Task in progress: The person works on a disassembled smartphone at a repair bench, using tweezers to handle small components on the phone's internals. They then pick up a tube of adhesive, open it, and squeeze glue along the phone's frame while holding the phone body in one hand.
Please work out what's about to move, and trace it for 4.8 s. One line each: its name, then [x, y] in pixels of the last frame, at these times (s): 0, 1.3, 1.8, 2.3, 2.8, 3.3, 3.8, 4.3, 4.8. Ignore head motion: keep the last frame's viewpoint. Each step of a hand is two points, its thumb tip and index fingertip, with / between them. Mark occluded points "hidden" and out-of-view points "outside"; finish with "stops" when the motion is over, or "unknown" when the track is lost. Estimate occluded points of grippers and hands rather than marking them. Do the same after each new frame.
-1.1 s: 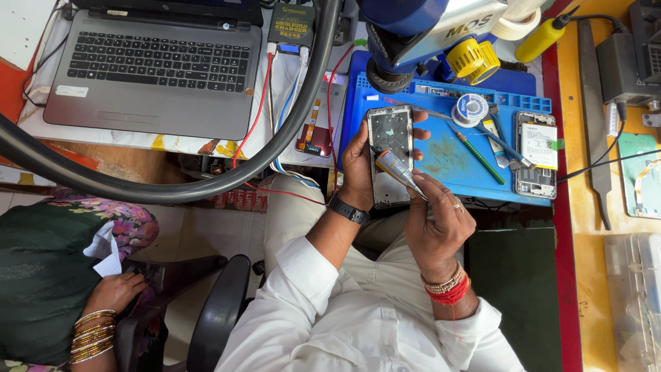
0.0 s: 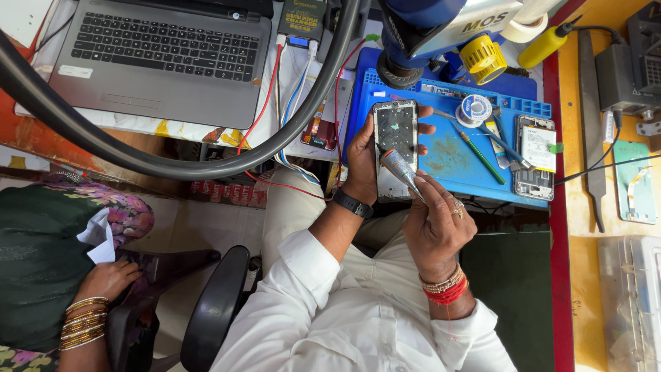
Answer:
silver adhesive tube: [402, 172] [399, 172] [399, 173] [399, 175] [399, 177] [399, 176] [398, 178] [396, 182] [397, 186]
right hand: [418, 182]/[420, 180] [415, 184]/[419, 181] [416, 184]/[419, 182] [415, 187]/[418, 185] [416, 187]/[419, 185] [414, 187]/[418, 185] [413, 189]/[415, 186] [412, 195]/[414, 192] [416, 198]/[414, 195]

